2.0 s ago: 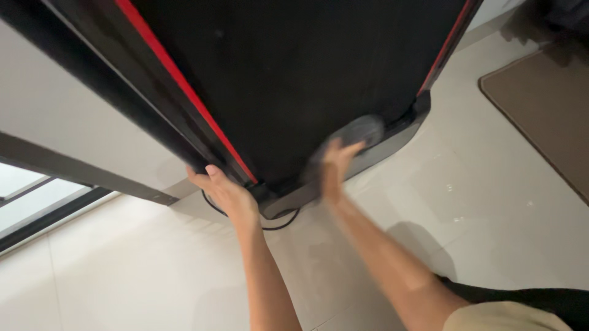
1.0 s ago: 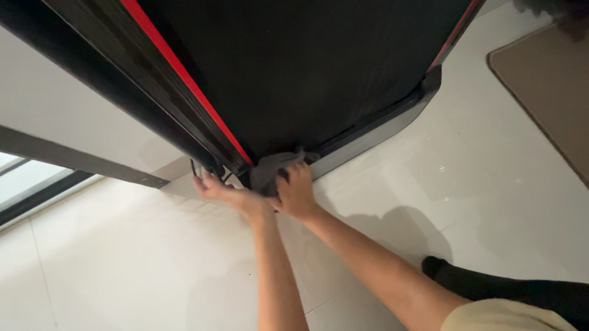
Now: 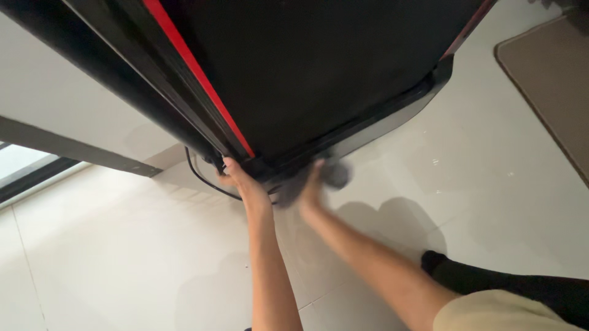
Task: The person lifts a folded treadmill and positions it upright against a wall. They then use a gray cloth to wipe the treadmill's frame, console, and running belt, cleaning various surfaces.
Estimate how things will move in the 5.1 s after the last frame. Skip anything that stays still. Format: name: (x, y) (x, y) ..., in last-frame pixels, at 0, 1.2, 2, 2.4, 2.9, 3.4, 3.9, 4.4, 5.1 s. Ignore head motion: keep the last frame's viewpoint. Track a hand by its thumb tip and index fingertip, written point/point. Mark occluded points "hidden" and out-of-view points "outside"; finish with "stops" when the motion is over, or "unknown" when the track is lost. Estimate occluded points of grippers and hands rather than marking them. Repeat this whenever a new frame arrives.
gray cleaning cloth: (313, 179) (255, 174) (355, 135) (318, 142) (350, 130) (375, 158) (417, 180) (390, 181) (390, 147)
left hand: (224, 159)/(217, 163) (214, 160)/(238, 157) (245, 161)/(212, 189) (240, 162)/(214, 185) (235, 172)/(211, 192) (230, 173)/(209, 197) (360, 194)/(317, 183) (396, 204)/(352, 176) (411, 203)/(350, 172)
right hand: (323, 161)/(310, 160) (248, 202)/(247, 183) (344, 156)/(345, 139) (314, 163)/(316, 136) (370, 151)/(364, 129) (388, 183)/(385, 160) (416, 169)/(424, 158) (376, 188)/(377, 168) (397, 167)/(396, 144)

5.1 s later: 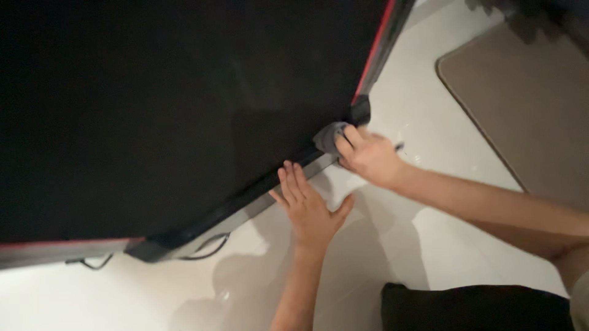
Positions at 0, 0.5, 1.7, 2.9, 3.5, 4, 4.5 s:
gray cleaning cloth: (335, 140) (311, 156) (312, 113) (329, 134) (376, 119) (366, 101) (369, 103)
left hand: (354, 195)/(295, 166) (336, 186)/(282, 164) (314, 156)/(288, 130) (303, 134)/(305, 123) (294, 140)/(301, 135) (282, 147)/(301, 142) (300, 165)/(292, 129)
right hand: (343, 160)/(339, 137) (325, 163)/(320, 151) (338, 87)/(332, 82) (344, 79)/(347, 100) (351, 104)/(365, 86) (372, 64)/(381, 50) (395, 48)/(404, 43)

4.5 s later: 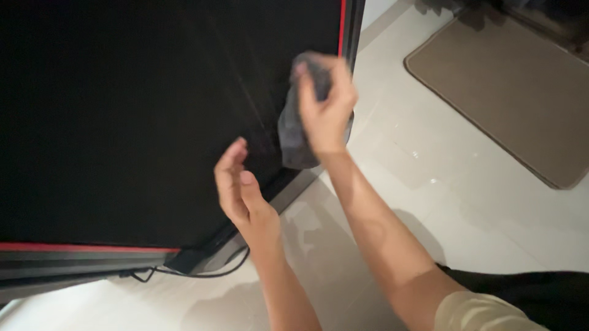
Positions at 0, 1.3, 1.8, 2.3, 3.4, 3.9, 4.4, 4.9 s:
gray cleaning cloth: (302, 115) (289, 170) (211, 252) (185, 197) (188, 208) (246, 169) (244, 205) (161, 166)
left hand: (244, 170)/(239, 147) (152, 259)/(111, 286) (120, 276)/(94, 294) (106, 271)/(87, 275) (125, 260)/(117, 242) (222, 137)/(218, 118) (166, 183)/(175, 180) (116, 162)/(111, 157)
right hand: (306, 70)/(313, 65) (281, 172)/(296, 150) (211, 254)/(209, 242) (169, 216)/(153, 207) (193, 197)/(213, 179) (244, 151)/(240, 132) (218, 190)/(222, 181) (125, 144)/(134, 129)

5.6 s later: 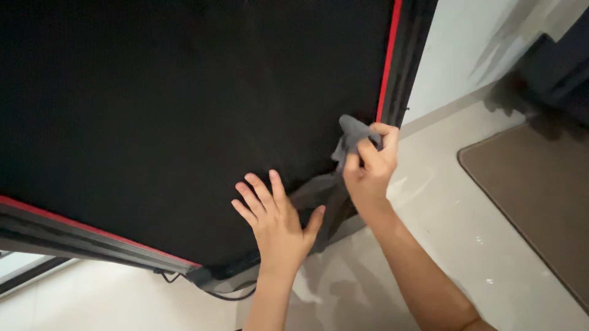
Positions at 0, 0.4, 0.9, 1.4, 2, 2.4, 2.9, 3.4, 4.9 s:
gray cleaning cloth: (348, 161) (345, 155) (325, 183) (341, 163) (342, 174) (340, 175) (338, 170) (338, 175) (209, 196)
left hand: (322, 207)/(270, 174) (325, 211)/(276, 169) (327, 213)/(277, 172) (329, 213)/(275, 172) (331, 214)/(278, 173) (328, 214)/(277, 174) (327, 213)/(277, 172) (326, 213)/(274, 173) (152, 187)/(121, 208)
right hand: (354, 156)/(349, 152) (340, 155)/(340, 150) (332, 175)/(332, 168) (347, 155)/(343, 143) (341, 162)/(343, 158) (340, 161)/(342, 155) (341, 158)/(342, 151) (340, 156)/(341, 150) (205, 179)/(200, 171)

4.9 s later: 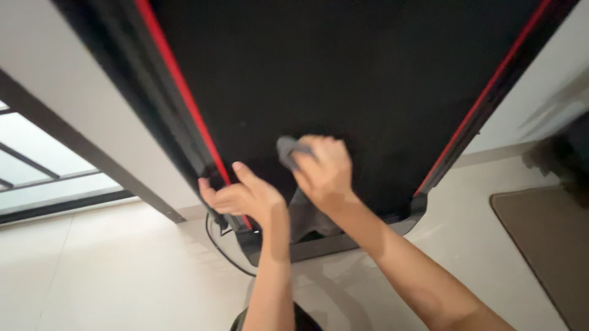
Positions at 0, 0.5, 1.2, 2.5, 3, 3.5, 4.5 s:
gray cleaning cloth: (302, 184) (285, 171) (251, 143) (228, 3) (259, 100) (303, 27) outside
left hand: (236, 166)/(201, 182) (229, 159)/(206, 166) (224, 149)/(202, 158) (262, 154)/(211, 145) (266, 151)/(213, 139) (274, 146)/(220, 137) (259, 149)/(203, 143)
right hand: (298, 166)/(300, 157) (284, 156)/(281, 148) (254, 125)/(250, 118) outside (226, 100)/(228, 96) unknown

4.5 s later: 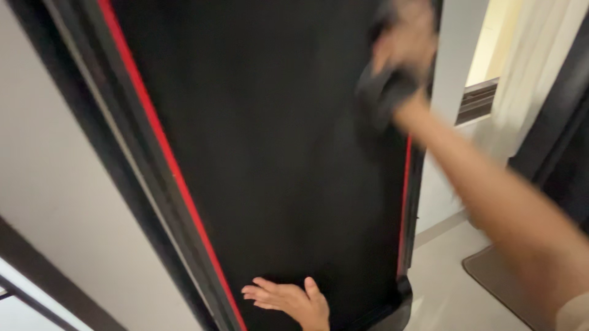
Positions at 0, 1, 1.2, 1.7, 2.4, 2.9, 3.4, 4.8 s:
gray cleaning cloth: (388, 78) (446, 52) (459, 46) (524, 219) outside outside outside outside
left hand: (307, 276)/(255, 282) (427, 218)/(400, 194) (436, 224)/(407, 202) (468, 250)/(442, 227) (506, 285)/(472, 263) (478, 316)/(464, 293) outside outside

